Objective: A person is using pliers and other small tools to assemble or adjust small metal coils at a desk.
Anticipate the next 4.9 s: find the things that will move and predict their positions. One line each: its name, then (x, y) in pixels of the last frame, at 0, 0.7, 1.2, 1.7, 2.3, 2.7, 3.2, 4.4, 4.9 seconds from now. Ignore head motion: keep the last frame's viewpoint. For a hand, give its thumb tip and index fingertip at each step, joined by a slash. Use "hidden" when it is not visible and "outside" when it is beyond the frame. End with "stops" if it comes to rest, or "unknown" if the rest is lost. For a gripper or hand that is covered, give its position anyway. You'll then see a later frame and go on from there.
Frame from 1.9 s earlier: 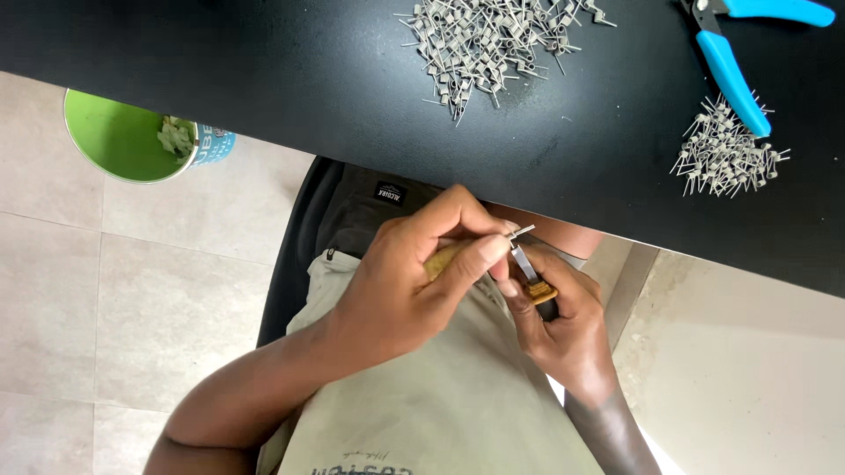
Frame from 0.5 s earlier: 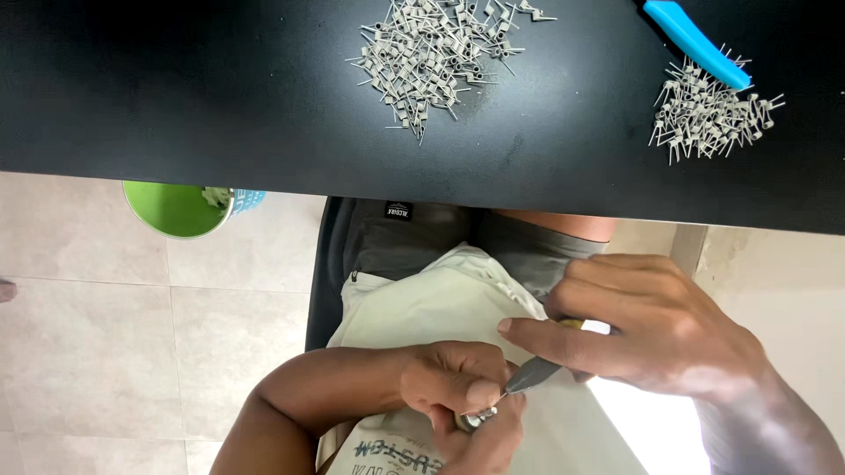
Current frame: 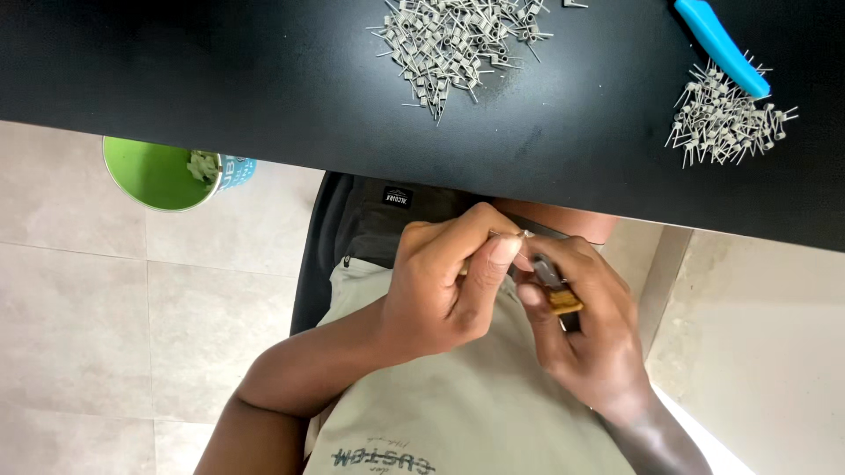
yellow and black pliers: (561, 296) (562, 291) (587, 292) (576, 290) (578, 268) (554, 308) (499, 320) (526, 294) (549, 299)
wooden-handled metal rod tool: (475, 264) (486, 249) (484, 284) (497, 264) (492, 234) (469, 276) (413, 281) (438, 305) (445, 304)
small metal coil: (523, 237) (519, 237) (528, 255) (516, 241) (504, 223) (478, 275) (417, 284) (442, 307) (446, 305)
left hand: (502, 242)/(515, 258) (509, 234)/(506, 267) (517, 233)/(519, 301) (504, 226)/(505, 256) (494, 241)/(491, 224) (453, 271)/(458, 262) (405, 272)/(412, 276) (424, 292)/(438, 304) (431, 280)/(444, 303)
right hand: (529, 286)/(525, 244) (528, 276)/(528, 246) (553, 266)/(542, 252) (565, 257)/(532, 242) (596, 233)/(537, 218) (582, 251)/(525, 232) (535, 270)/(473, 241) (545, 260)/(474, 239) (548, 292)/(511, 243)

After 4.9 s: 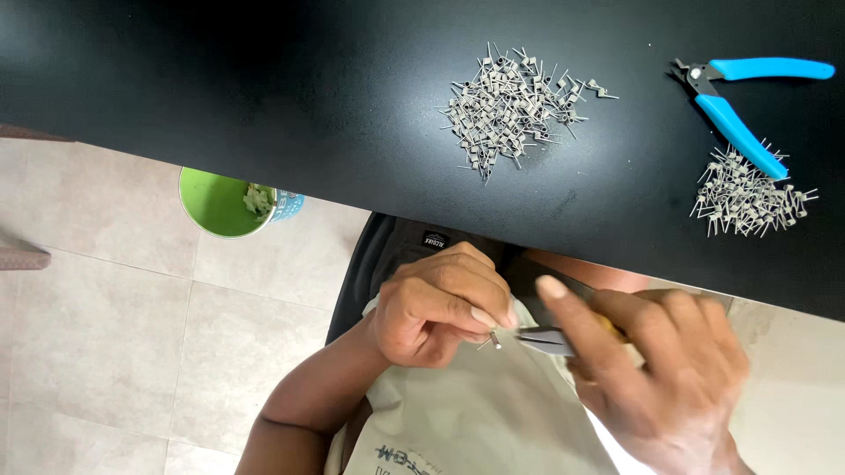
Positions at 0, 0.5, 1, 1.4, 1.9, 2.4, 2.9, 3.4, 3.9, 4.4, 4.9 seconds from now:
yellow and black pliers: (586, 339) (546, 361) (542, 360) (544, 369) (542, 378) (608, 380) (534, 346) (528, 343) (528, 351) (538, 350) (702, 338)
wooden-handled metal rod tool: (491, 335) (486, 338) (486, 336) (471, 350) (461, 391) (488, 283) (488, 294) (483, 298) (476, 302) (474, 301) (595, 257)
small metal coil: (492, 336) (489, 336) (489, 334) (475, 346) (469, 377) (489, 279) (503, 294) (493, 298) (491, 302) (488, 301) (593, 252)
left hand: (481, 313)/(490, 335) (481, 330)/(477, 332) (479, 324)/(478, 334) (472, 327)/(463, 337) (468, 377)/(461, 371) (501, 276)/(490, 292) (510, 281)/(490, 307) (502, 288)/(485, 307) (493, 293)/(472, 310) (490, 295)/(474, 310) (604, 235)/(564, 255)
right hand: (586, 333)/(553, 286) (569, 333)/(523, 301) (557, 327)/(516, 299) (551, 339)/(517, 314) (528, 336)/(511, 336) (579, 356)/(568, 322) (505, 349)/(507, 319) (501, 343)/(500, 318) (501, 348)/(507, 321) (509, 345)/(511, 315) (658, 336)/(668, 282)

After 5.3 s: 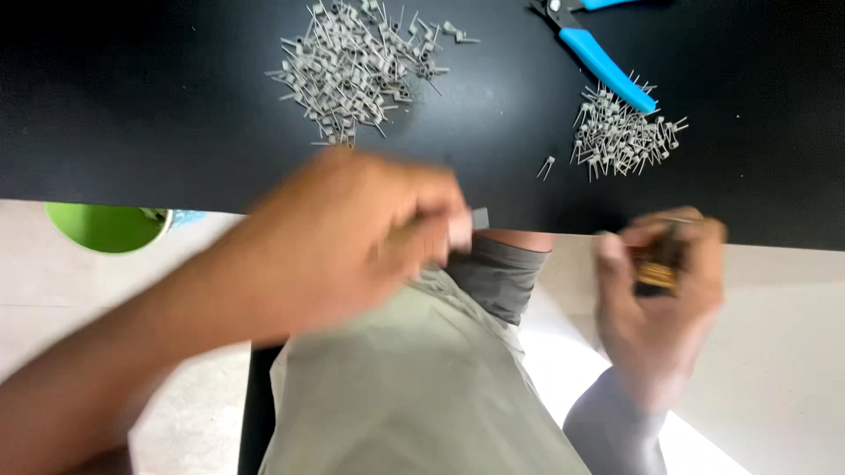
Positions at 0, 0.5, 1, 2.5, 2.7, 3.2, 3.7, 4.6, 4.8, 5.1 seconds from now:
yellow and black pliers: (659, 269) (467, 197) (413, 186) (430, 305) (432, 306) (440, 303) (463, 305) (471, 323) (500, 366) (485, 381)
wooden-handled metal rod tool: (446, 300) (433, 358) (411, 353) (324, 301) (324, 299) (342, 282) (361, 287) (348, 303) (367, 359) (402, 462)
small metal coil: hidden hidden hidden (387, 265) (388, 263) (392, 254) (411, 261) (421, 286) (419, 343) (415, 461)
left hand: (457, 220)/(444, 252) (464, 359)/(457, 383) (443, 356)/(439, 378) (359, 292)/(374, 270) (359, 289)/(373, 270) (355, 278)/(369, 257) (376, 287)/(395, 267) (393, 286)/(400, 301) (410, 372)/(422, 395) (409, 443)/outside
right hand: (603, 231)/(639, 240) (452, 155)/(422, 141) (372, 151)/(383, 150) (402, 308)/(402, 275) (404, 306)/(405, 276) (411, 302)/(408, 274) (429, 304)/(424, 279) (438, 317)/(436, 291) (468, 356)/(453, 335) (468, 369)/(443, 361)

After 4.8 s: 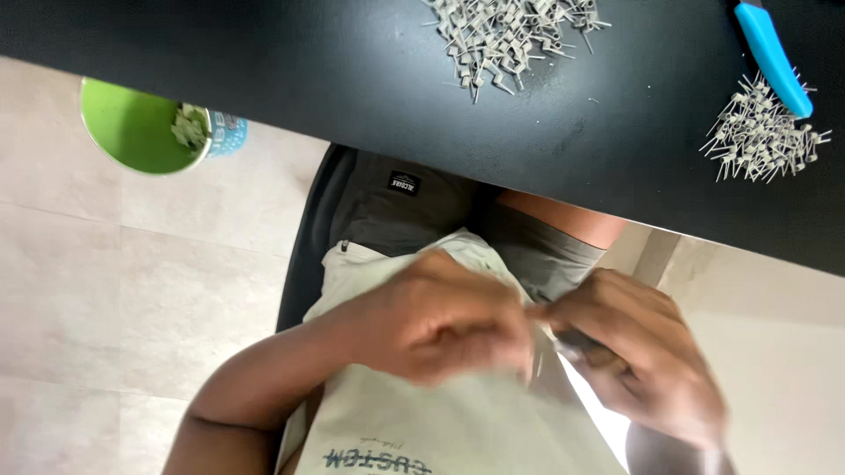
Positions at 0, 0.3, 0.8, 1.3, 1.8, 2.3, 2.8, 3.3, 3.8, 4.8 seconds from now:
yellow and black pliers: (591, 356) (584, 370) (594, 353) (552, 309) (553, 303) (574, 305) (572, 300) (576, 289) (584, 299) (542, 306)
wooden-handled metal rod tool: (463, 323) (496, 441) (538, 437) (485, 270) (472, 265) (494, 286) (484, 288) (497, 271) (520, 255) (456, 306)
small metal coil: (514, 316) (511, 442) (544, 435) (524, 249) (527, 245) (524, 259) (521, 252) (513, 235) (519, 256) (459, 306)
left hand: (520, 347)/(516, 373) (517, 424)/(477, 474) (540, 410)/(519, 467) (511, 255)/(514, 262) (519, 249)/(515, 267) (518, 245)/(514, 303) (518, 237)/(521, 307) (498, 254)/(507, 234) (507, 258)/(503, 247) (440, 284)/(454, 297)
right hand: (553, 339)/(539, 314) (563, 354)/(539, 341) (587, 318)/(552, 314) (522, 294)/(524, 252) (520, 288)/(523, 253) (541, 286)/(534, 261) (552, 272)/(534, 256) (577, 265)/(541, 245) (608, 249)/(558, 237) (575, 271)/(504, 236)

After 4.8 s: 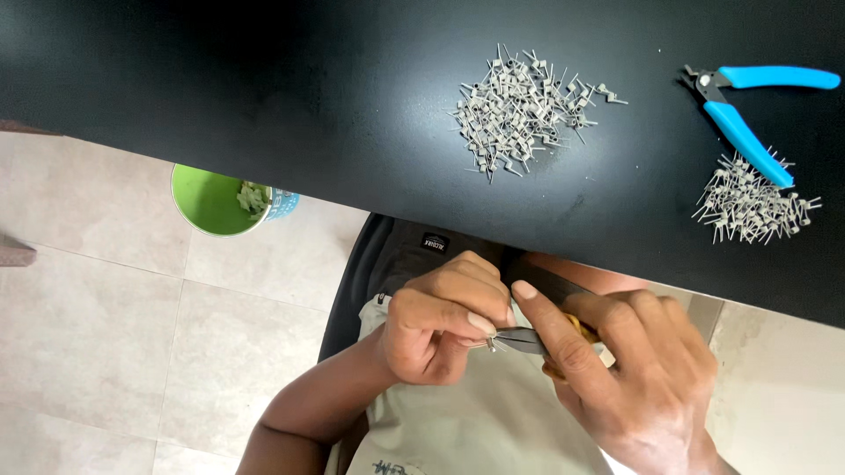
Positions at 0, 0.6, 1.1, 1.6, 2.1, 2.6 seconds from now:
yellow and black pliers: (560, 343) (562, 343) (560, 347) (578, 371) (537, 372) (533, 369)
wooden-handled metal rod tool: (487, 339) (489, 346) (487, 351) (487, 360) (483, 352) (485, 347)
left hand: (474, 321)/(485, 331) (476, 324)/(488, 341) (478, 327)/(488, 344) (488, 348)/(483, 353) (477, 331)/(474, 344) (471, 331)/(478, 339)
right hand: (587, 314)/(526, 284) (583, 314)/(523, 290) (568, 306)/(521, 295) (597, 341)/(552, 305) (564, 343)/(514, 313) (560, 342)/(512, 311)

